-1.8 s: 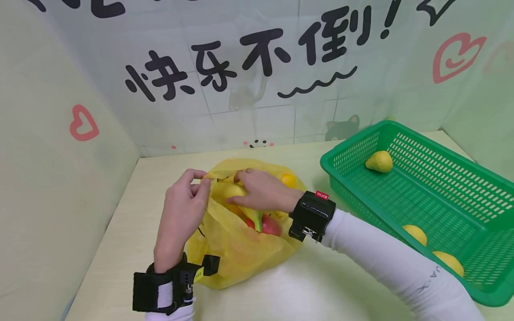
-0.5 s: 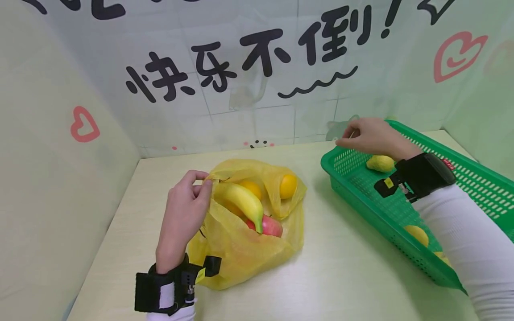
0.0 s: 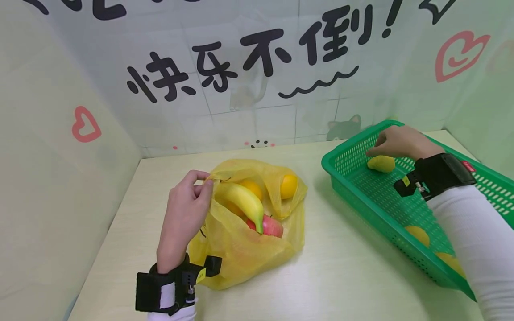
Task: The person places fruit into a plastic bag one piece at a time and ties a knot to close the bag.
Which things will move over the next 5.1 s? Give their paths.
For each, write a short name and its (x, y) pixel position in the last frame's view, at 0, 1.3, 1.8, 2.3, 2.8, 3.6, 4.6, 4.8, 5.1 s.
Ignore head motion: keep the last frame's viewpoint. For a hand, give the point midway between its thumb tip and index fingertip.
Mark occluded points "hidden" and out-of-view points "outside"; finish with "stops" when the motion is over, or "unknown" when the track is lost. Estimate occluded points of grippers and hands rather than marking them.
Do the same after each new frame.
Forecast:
yellow pear: (382, 163) (381, 169) (380, 168) (386, 161) (387, 152) (374, 132) (304, 159) (297, 165) (288, 173)
right hand: (365, 152) (364, 170) (366, 169) (369, 160) (371, 152) (359, 132) (291, 162) (285, 169) (277, 176)

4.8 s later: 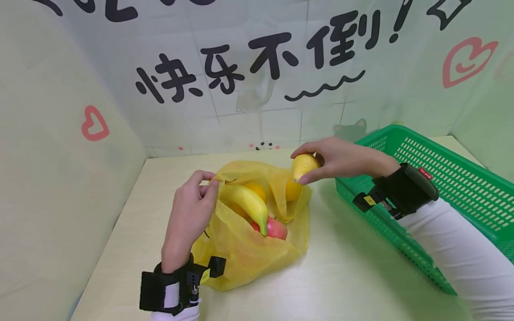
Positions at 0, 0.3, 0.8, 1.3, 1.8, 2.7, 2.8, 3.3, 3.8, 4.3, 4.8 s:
yellow pear: (304, 168) (295, 175) (280, 200) (274, 200) (268, 201) (265, 207) (265, 208) (265, 213) stops
right hand: (291, 171) (282, 178) (271, 203) (265, 202) (260, 203) (260, 212) (261, 213) (263, 211) (264, 201) (282, 189) (312, 180)

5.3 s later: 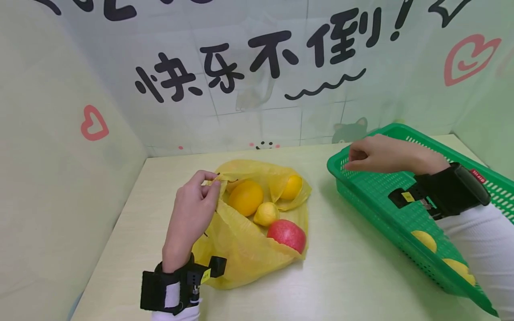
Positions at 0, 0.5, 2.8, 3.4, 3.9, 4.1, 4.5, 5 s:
yellow pear: (423, 242) (423, 242) hidden (386, 190) (376, 159) (369, 151) (349, 151) (316, 164)
right hand: (341, 169) (363, 185) unknown

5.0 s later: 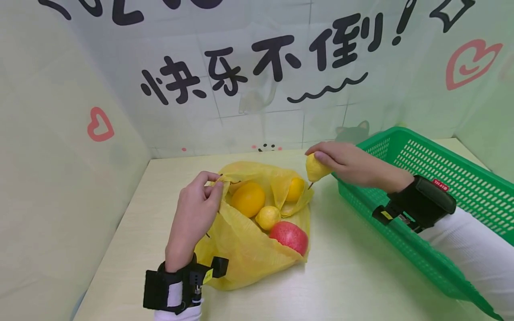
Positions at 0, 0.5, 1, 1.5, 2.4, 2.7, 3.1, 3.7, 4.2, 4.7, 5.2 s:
yellow pear: (318, 166) (281, 186) (261, 209) (253, 217) stops
right hand: (305, 158) (271, 176) (250, 202) (243, 216) (245, 214) (248, 208) (271, 189) (309, 166) (343, 159) (373, 181) (404, 206)

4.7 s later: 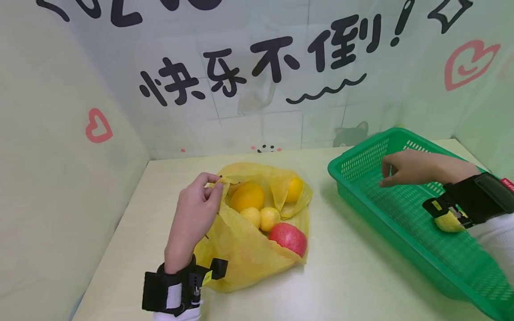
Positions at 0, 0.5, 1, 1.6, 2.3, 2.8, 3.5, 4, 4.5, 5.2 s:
yellow pear: (451, 221) (451, 221) (456, 231) (454, 231) (450, 223) (434, 206) (413, 174) (378, 158) (330, 162) (286, 173)
right hand: (372, 182) (403, 207) (426, 220) (429, 220) (425, 216) (408, 203) (391, 175) (357, 160) (315, 165) (276, 175)

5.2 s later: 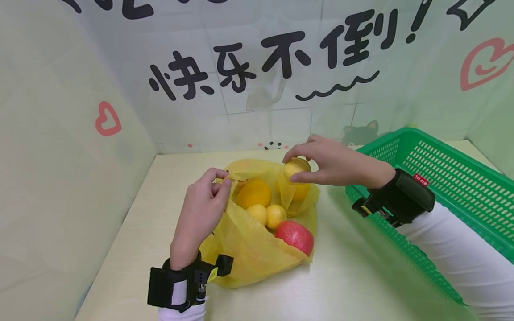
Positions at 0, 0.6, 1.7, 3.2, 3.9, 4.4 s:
yellow pear: (297, 171) (269, 184) (257, 199) (262, 204) stops
right hand: (284, 173) (259, 186) (249, 200) (272, 191) (296, 178) (327, 171)

